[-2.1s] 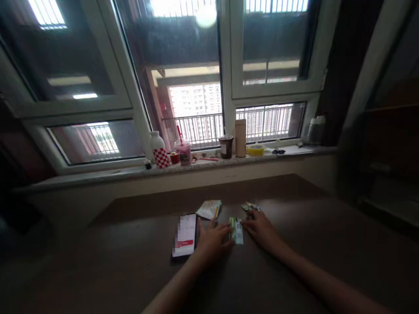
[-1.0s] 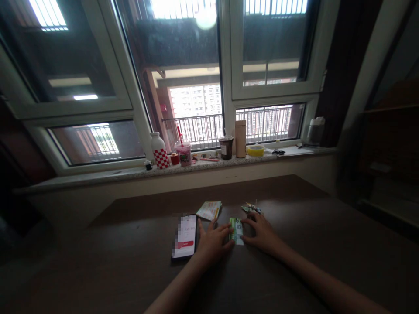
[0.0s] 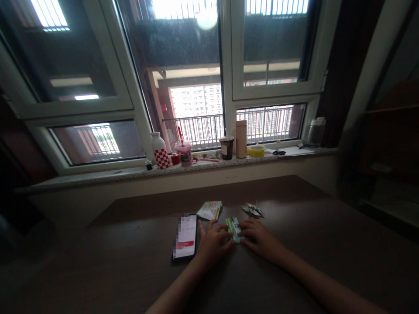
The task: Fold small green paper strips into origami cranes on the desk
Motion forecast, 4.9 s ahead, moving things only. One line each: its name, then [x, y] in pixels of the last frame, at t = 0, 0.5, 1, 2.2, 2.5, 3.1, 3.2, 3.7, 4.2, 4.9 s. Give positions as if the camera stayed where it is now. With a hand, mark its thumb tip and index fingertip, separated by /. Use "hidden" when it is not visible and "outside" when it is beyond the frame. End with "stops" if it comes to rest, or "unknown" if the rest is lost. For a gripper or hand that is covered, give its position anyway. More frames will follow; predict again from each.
left hand: [235, 243]/[235, 237] [234, 242]/[233, 239] [233, 240]/[233, 241] [233, 241]/[234, 237] [231, 235]/[231, 226] [234, 245]/[232, 230] [234, 246]/[235, 237] [234, 242]/[233, 240] [232, 242]/[236, 235] [231, 233]/[233, 236]
right hand: [242, 241]/[237, 238] [239, 242]/[236, 238] [239, 242]/[236, 238] [240, 239]/[238, 241] [240, 236]/[239, 237] [245, 232]/[239, 223] [245, 231]/[237, 222] [250, 229]/[242, 220] [247, 230]/[240, 222] [244, 233]/[243, 235]

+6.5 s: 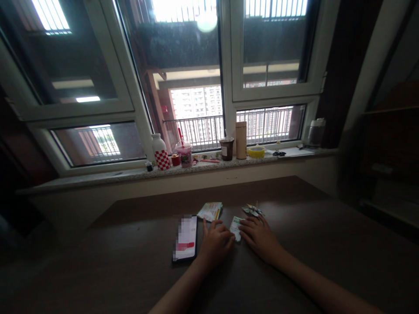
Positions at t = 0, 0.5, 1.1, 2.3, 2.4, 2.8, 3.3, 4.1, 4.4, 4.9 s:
left hand: [234, 238]/[237, 239] [231, 238]/[234, 233] [230, 236]/[233, 233] [229, 235]/[232, 234] [228, 234]/[232, 234] [228, 234]/[232, 234] [228, 235]/[232, 233] [231, 237]/[231, 229] [233, 237]/[234, 227] [235, 238]/[235, 225]

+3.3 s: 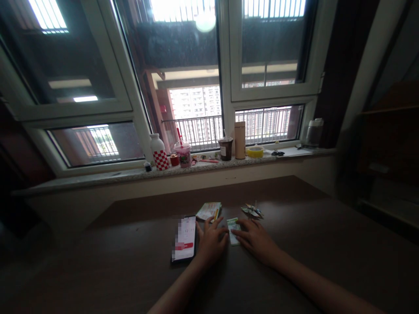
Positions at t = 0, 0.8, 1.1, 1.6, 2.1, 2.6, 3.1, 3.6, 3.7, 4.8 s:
left hand: [226, 235]/[231, 233] [230, 237]/[230, 229] [232, 237]/[233, 227] stops
right hand: [238, 238]/[231, 232] [238, 238]/[230, 231] [237, 238]/[230, 232] [238, 238]/[232, 230] [240, 228]/[236, 228] [242, 236]/[236, 228] [243, 236]/[239, 230] [244, 230]/[238, 226] [244, 229]/[237, 223] [242, 230]/[237, 223]

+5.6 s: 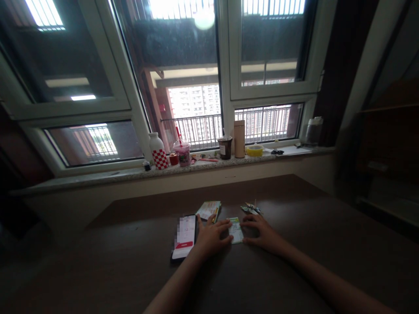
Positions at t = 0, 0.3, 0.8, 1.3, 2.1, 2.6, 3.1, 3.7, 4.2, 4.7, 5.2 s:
left hand: [233, 238]/[234, 224] [233, 238]/[234, 224] [233, 238]/[234, 224] [233, 238]/[233, 224] [233, 238]/[234, 223] [233, 237]/[234, 221] [234, 240]/[235, 232] [234, 240]/[236, 235] stops
right hand: [244, 242]/[240, 226] [243, 233]/[242, 234] [243, 227]/[237, 222] [243, 225]/[237, 217] [244, 239]/[238, 223] [244, 237]/[237, 229] [245, 236]/[236, 232] [244, 235]/[240, 236] [246, 234]/[240, 236] [244, 228]/[243, 225] [242, 229]/[237, 229]

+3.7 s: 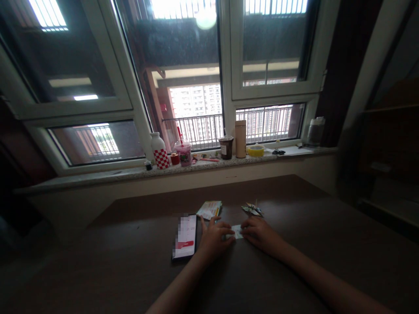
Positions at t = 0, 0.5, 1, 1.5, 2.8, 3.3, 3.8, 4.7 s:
right hand: [245, 235]/[241, 236] [247, 234]/[241, 236] [244, 228]/[243, 225] [242, 229]/[237, 229] [241, 234]/[237, 233] stops

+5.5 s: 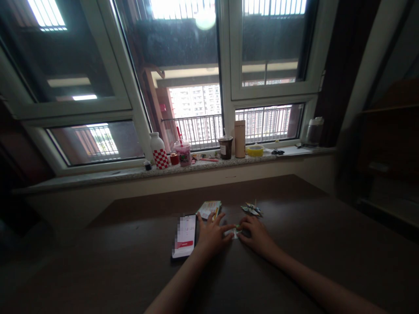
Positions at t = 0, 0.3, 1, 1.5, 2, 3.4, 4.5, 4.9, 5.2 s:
right hand: [239, 234]/[238, 231] [240, 233]/[236, 231] [239, 233]/[234, 231] [240, 234]/[237, 231] [239, 237]/[239, 231] [243, 235]/[239, 233] [248, 226]/[245, 225] [249, 223]/[246, 224] [244, 224]/[244, 227]

